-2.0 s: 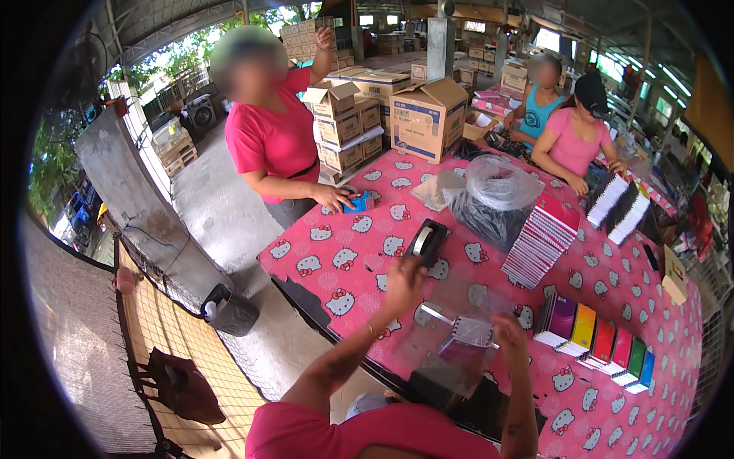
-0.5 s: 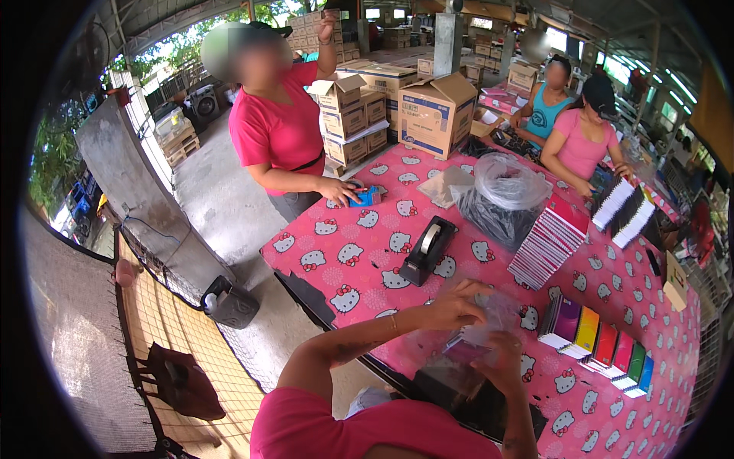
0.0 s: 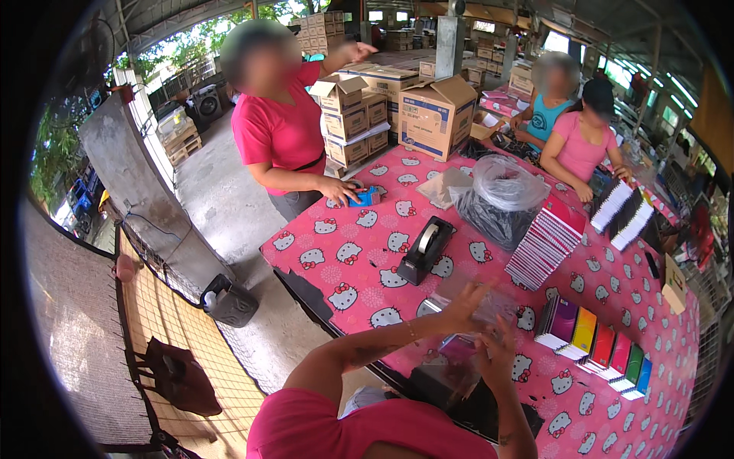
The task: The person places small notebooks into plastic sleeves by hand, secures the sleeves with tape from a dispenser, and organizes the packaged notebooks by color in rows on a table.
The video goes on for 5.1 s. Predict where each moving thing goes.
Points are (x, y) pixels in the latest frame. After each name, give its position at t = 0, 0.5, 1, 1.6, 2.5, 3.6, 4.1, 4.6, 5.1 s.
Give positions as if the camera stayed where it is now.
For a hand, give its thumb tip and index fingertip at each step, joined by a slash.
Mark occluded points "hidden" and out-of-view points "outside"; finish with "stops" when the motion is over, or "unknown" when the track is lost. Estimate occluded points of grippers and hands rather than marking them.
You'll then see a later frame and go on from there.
plastic-wrapped notebook pack with purple cover: (464, 341) (464, 345) (469, 342) (464, 344) (481, 336) (477, 328) (406, 312) (330, 232) (417, 276)
left hand: (489, 321)/(494, 293) (473, 322)/(483, 312) (467, 331)/(479, 317) (477, 326)/(479, 317) (409, 257)/(405, 258) (474, 310)/(473, 305) (401, 314)/(386, 304) (344, 246)/(327, 228) (604, 392)/(621, 375)
right hand: (479, 346)/(484, 337) (485, 322)/(489, 318) (479, 337)/(484, 320) (482, 335)/(487, 321) (479, 329)/(487, 318) (484, 330)/(495, 316) (491, 334)/(496, 318) (539, 364)/(552, 355) (623, 400)/(639, 381)

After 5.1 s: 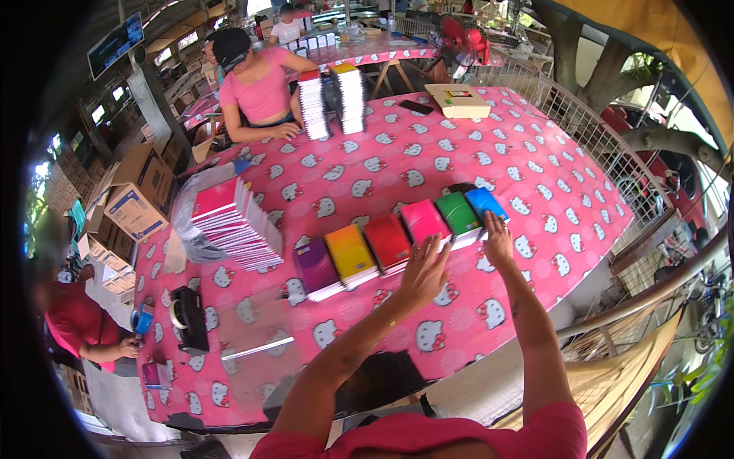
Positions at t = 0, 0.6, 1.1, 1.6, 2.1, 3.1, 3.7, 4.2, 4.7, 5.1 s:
bundle of small multicolored spiral notebooks: hidden (432, 306) (425, 315) (425, 315) (428, 316) (434, 319) (426, 320) (430, 318) (347, 351) (254, 375)
small red notebook: (388, 239) (388, 239) (386, 239) (422, 316) hidden hidden hidden hidden hidden hidden
small pink notebook: (424, 223) (424, 223) (423, 224) (438, 305) hidden hidden hidden hidden hidden hidden
small yellow notebook: (349, 251) (349, 251) (349, 251) (349, 251) (419, 302) (417, 331) (417, 331) hidden hidden hidden
small green notebook: hidden (457, 213) (457, 213) (457, 213) (457, 213) (457, 213) (433, 312) (444, 304) (340, 328) hidden
small purple notebook: hidden hidden hidden hidden (317, 266) (317, 266) (297, 272) (430, 319) (335, 361) hidden
left hand: (442, 271)/(442, 243) (427, 329)/(430, 314) (380, 266)/(381, 252) (383, 300)/(380, 281) (411, 332)/(415, 317) (442, 287)/(420, 295) (298, 276)/(285, 278) (424, 304)/(423, 285) (336, 380)/(335, 360) (267, 395)/(243, 365)
right hand: (491, 239)/(487, 212) (451, 299)/(442, 296) (446, 245)/(440, 233) (422, 270)/(414, 251) (437, 308)/(431, 298) (461, 242)/(455, 224) (435, 331)/(430, 323) (448, 300)/(443, 303) (360, 330)/(351, 326) (272, 386)/(273, 333)

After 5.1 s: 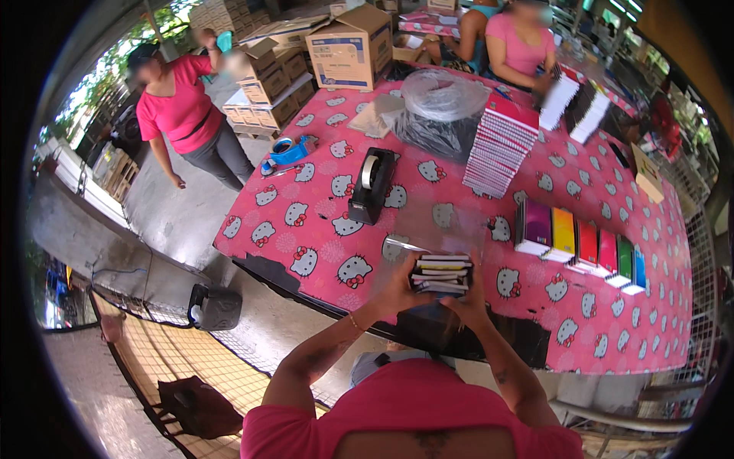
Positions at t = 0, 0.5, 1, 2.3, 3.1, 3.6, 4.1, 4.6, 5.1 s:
bundle of small multicolored spiral notebooks: (442, 275) (431, 284) (434, 280) (431, 250) (431, 250) (434, 247) (435, 245) (438, 245) (445, 247)
clear plastic sleeve: (436, 252) (436, 252) (436, 252) (426, 272) (426, 266) (433, 248) (437, 240) (440, 239) (444, 246)
left hand: (434, 300)/(434, 259) (430, 305)/(420, 261) (429, 294)/(426, 244) (398, 244)/(396, 257) (399, 288)/(402, 282) (395, 237)/(396, 239) (440, 214)/(441, 211) (443, 211)/(449, 204) (433, 239)/(437, 236)
right hand: (447, 295)/(479, 250) (421, 303)/(457, 257) (421, 298)/(443, 263) (461, 270)/(460, 271) (443, 298)/(445, 292) (417, 286)/(424, 261) (418, 282)/(424, 259) stops

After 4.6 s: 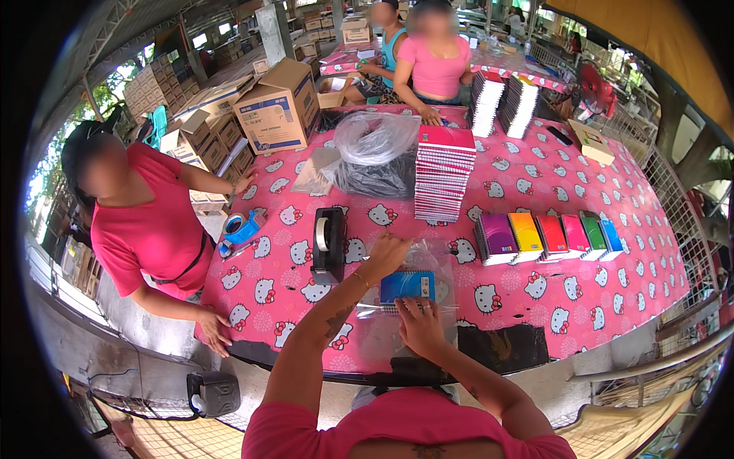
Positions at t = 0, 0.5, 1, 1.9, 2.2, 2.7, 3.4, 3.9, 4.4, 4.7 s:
left hand: (403, 251)/(406, 242) (401, 282)/(403, 277) (405, 297)/(408, 291) (338, 289)/(326, 276) (315, 267)/(315, 266) (374, 288)/(370, 291) (410, 316)/(401, 304) (399, 312)/(397, 295) (314, 267)/(306, 260) (316, 277)/(315, 277)
right hand: (404, 324)/(400, 303) (399, 323)/(397, 302) (404, 319)/(401, 296) (418, 310)/(417, 293) (422, 309)/(419, 293) (420, 310)/(419, 297) (401, 288)/(400, 280) (406, 260)/(407, 266) (417, 286)/(408, 269) (390, 305)/(385, 284)

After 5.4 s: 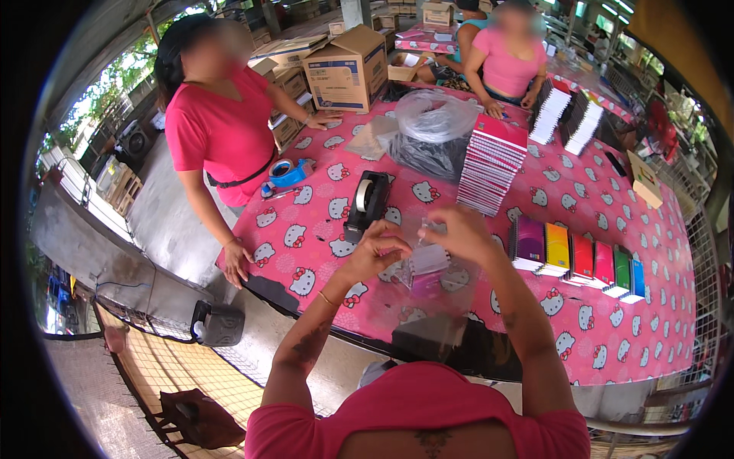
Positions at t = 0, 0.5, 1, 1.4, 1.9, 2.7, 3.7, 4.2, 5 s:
left hand: (402, 260)/(409, 251) (420, 252)/(425, 247) (419, 251)/(426, 245) (413, 247)/(402, 224) (419, 270)/(421, 248) (419, 269)/(421, 257) (423, 255)/(421, 242) (360, 216)/(352, 208) (420, 244)/(413, 237)
right hand: (425, 242)/(426, 228) (439, 284)/(436, 255) (436, 287)/(427, 263) (431, 248)/(426, 236) (435, 270)/(430, 251) (430, 268)/(429, 253) (429, 261)/(430, 247) (430, 254)/(434, 237) (433, 251)/(439, 235)

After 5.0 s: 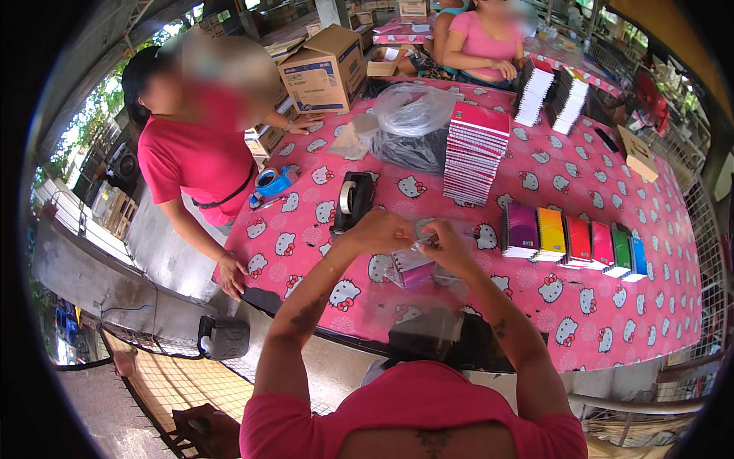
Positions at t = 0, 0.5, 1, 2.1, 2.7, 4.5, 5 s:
bundle of small multicolored spiral notebooks: (414, 265) (418, 265) (428, 263) (426, 280) (418, 281) (422, 287) (424, 288)
clear plastic sleeve: (413, 263) (420, 263) (435, 259) (426, 273) (418, 273) (423, 282) (424, 282)
left hand: (406, 243)/(398, 236) (429, 252)/(417, 225) (419, 280)/(400, 254) (339, 237)/(337, 233) (405, 261)/(410, 254) (424, 272)/(424, 263) (427, 270)/(424, 256)
right hand: (421, 248)/(425, 230) (435, 246)/(440, 230) (445, 275)/(440, 260) (409, 280)/(412, 265) (440, 276)/(455, 252) (433, 275)/(433, 256) (431, 272)/(430, 248)

